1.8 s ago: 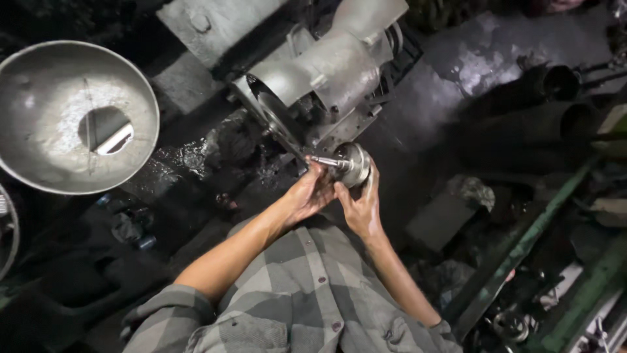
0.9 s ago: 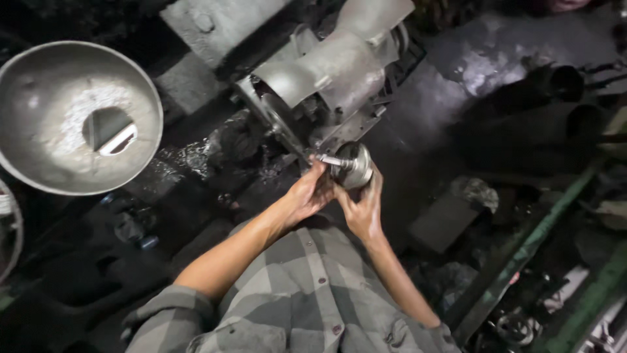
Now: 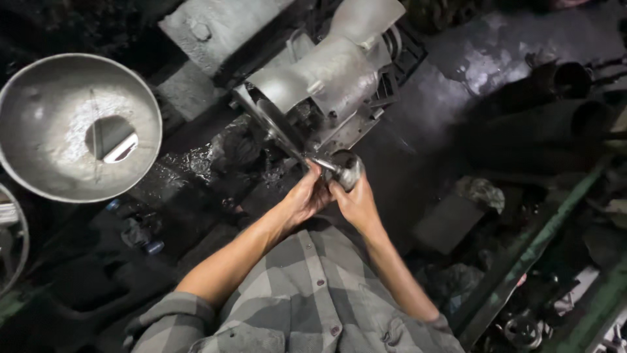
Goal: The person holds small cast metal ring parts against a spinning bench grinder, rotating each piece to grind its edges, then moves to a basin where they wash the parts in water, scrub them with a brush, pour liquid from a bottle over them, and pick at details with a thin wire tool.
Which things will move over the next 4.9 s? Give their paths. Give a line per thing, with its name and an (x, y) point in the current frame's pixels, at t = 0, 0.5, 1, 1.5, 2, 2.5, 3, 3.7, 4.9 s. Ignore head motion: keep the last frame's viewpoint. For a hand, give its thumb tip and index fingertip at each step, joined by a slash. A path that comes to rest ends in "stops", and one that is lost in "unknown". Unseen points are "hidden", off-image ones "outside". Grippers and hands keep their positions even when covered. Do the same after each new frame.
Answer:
round metal part with shaft: (340, 170) (318, 174) (257, 226) outside outside outside stops
metal ring: hidden hidden outside outside outside outside outside outside (300, 180)
paintbrush with pale bristles: (7, 213) (7, 213) (7, 213) (7, 213) (7, 213) (7, 213) (40, 218) outside (115, 161)
left hand: (315, 158)/(340, 162) (319, 156)/(330, 164) (259, 211)/(262, 198) outside outside (24, 262)/(1, 255) outside outside (291, 177)/(296, 173)
right hand: (332, 184)/(343, 158) (306, 162)/(312, 158) (252, 218)/(238, 205) (207, 191)/(201, 188) (223, 197)/(222, 191) (142, 231)/(140, 226) (55, 202)/(13, 203) (30, 200)/(0, 200) (323, 173)/(320, 166)

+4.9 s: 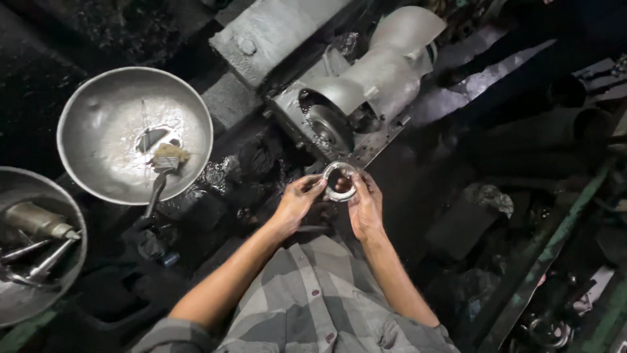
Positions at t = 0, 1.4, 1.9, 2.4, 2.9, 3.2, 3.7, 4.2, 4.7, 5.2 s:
metal ring: (340, 181) (342, 166) (362, 164) (347, 164) (338, 170) (359, 170) (352, 164) (339, 163) (353, 162) (341, 172)
left hand: (324, 181)/(327, 178) (330, 167)/(338, 166) (349, 177)/(353, 166) (341, 171)/(344, 163) (335, 183)/(339, 175) (342, 172)/(347, 172) (339, 165)/(346, 162) (327, 170)/(334, 169) (340, 164)/(348, 162) (335, 183)/(338, 182)
right hand: (356, 176)/(351, 171) (346, 154)/(339, 150) (373, 158)/(365, 151) (360, 152)/(350, 152) (353, 156)/(341, 158) (370, 159)/(359, 157) (362, 151)/(350, 150) (351, 152)/(336, 152) (364, 150)/(352, 151) (354, 157)/(340, 162)

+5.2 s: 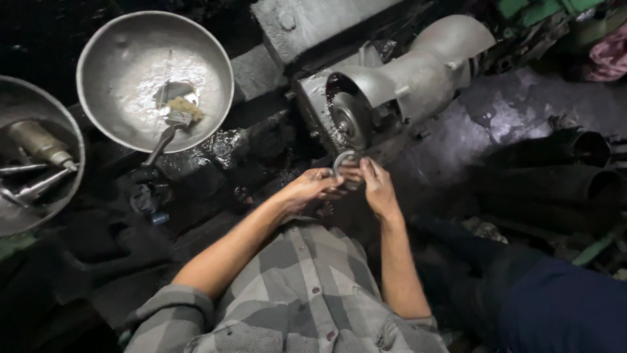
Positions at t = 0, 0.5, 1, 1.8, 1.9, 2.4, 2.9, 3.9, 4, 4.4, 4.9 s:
metal ring: (350, 169) (375, 162) (356, 160) (355, 157) (354, 159) (373, 169) (358, 160) (349, 168) (354, 179) (371, 158) (356, 162)
left hand: (340, 180)/(343, 180) (357, 170)/(360, 171) (344, 168)/(350, 166) (343, 167)/(349, 166) (342, 170)/(348, 169) (356, 172)/(362, 171) (346, 163)/(352, 164) (339, 178)/(343, 179) (341, 179)/(343, 179) (356, 161)/(362, 161) (346, 166)/(352, 167)
right hand: (366, 159)/(350, 160) (392, 160)/(375, 152) (374, 154)/(357, 151) (374, 151)/(356, 148) (372, 152)/(352, 151) (390, 165)/(375, 157) (376, 156)/(357, 153) (366, 161)/(350, 160) (369, 166)/(355, 165) (386, 158)/(371, 152) (374, 157)/(359, 152)

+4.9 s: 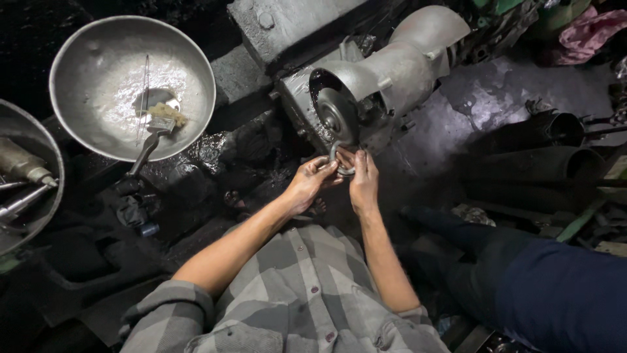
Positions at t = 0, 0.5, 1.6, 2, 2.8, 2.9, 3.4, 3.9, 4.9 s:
metal ring: (345, 157) (345, 154) (342, 152) (355, 152) (359, 159) (359, 156) (349, 157) (345, 151) (359, 167)
left hand: (335, 162)/(341, 162) (334, 160)/(341, 160) (334, 162)/(338, 160) (346, 161)/(349, 159) (345, 161)/(351, 161) (346, 159)/(352, 159) (337, 161)/(343, 158) (335, 154)/(342, 152) (346, 171)/(350, 168)
right hand: (362, 151)/(347, 147) (360, 148)/(344, 146) (358, 147)/(342, 144) (371, 148)/(355, 145) (368, 158)/(358, 149) (367, 155)/(359, 146) (352, 157)/(346, 147) (350, 155)/(341, 145) (363, 168)/(359, 156)

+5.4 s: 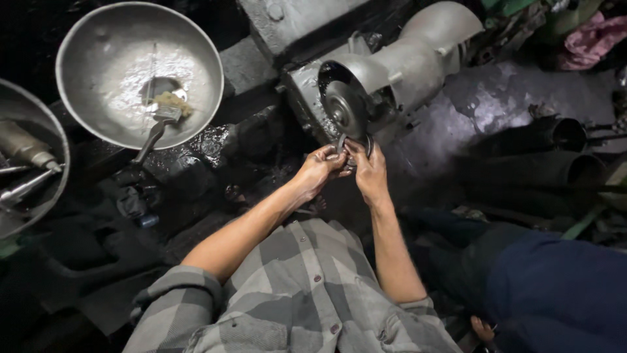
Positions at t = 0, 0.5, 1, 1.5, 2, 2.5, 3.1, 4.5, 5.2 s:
metal ring: (354, 149) (359, 149) (347, 167) (358, 151) (344, 162) (357, 152) (352, 169) (353, 164) (340, 152)
left hand: (344, 155)/(348, 151) (346, 154)/(351, 152) (338, 171)/(345, 171) (348, 156)/(353, 155) (336, 169)/(341, 169) (346, 158)/(348, 154) (335, 175)/(338, 176) (339, 161)/(347, 167) (328, 152)/(338, 155)
right hand: (357, 147)/(349, 142) (360, 150)/(355, 142) (353, 164)/(345, 154) (362, 151)/(357, 141) (352, 160)/(343, 150) (362, 152)/(355, 141) (360, 165)/(351, 156) (365, 182)/(370, 152) (355, 159)/(345, 145)

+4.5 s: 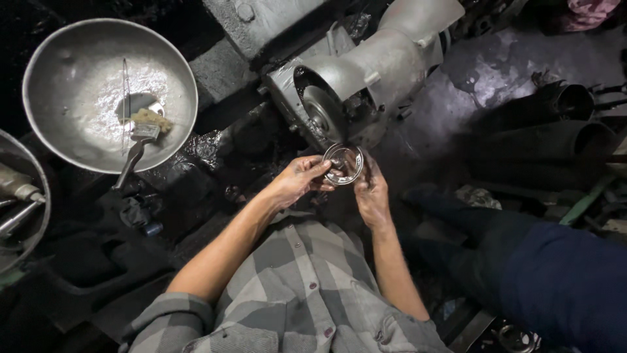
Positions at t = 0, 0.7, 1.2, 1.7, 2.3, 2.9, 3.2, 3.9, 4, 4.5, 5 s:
metal ring: (343, 164) (329, 152) (324, 152) (338, 180) (336, 149) (348, 161) (338, 152) (329, 148) (328, 147) (331, 148) (336, 149)
left hand: (328, 162)/(338, 166) (316, 154)/(328, 155) (311, 151)/(321, 153) (322, 173)/(324, 170) (318, 147)/(325, 147) (333, 150)/(337, 152) (321, 152)/(327, 153) (315, 152)/(315, 154) (314, 151)/(317, 150) (310, 146)/(318, 146) (324, 147)/(332, 147)
right hand: (356, 182)/(360, 150) (344, 160)/(334, 144) (346, 155)/(327, 143) (348, 164)/(342, 163) (343, 147)/(344, 151) (337, 166)/(347, 151) (340, 154)/(338, 151) (360, 143)/(331, 142) (359, 142)/(330, 141) (356, 150)/(335, 145) (357, 148)/(342, 146)

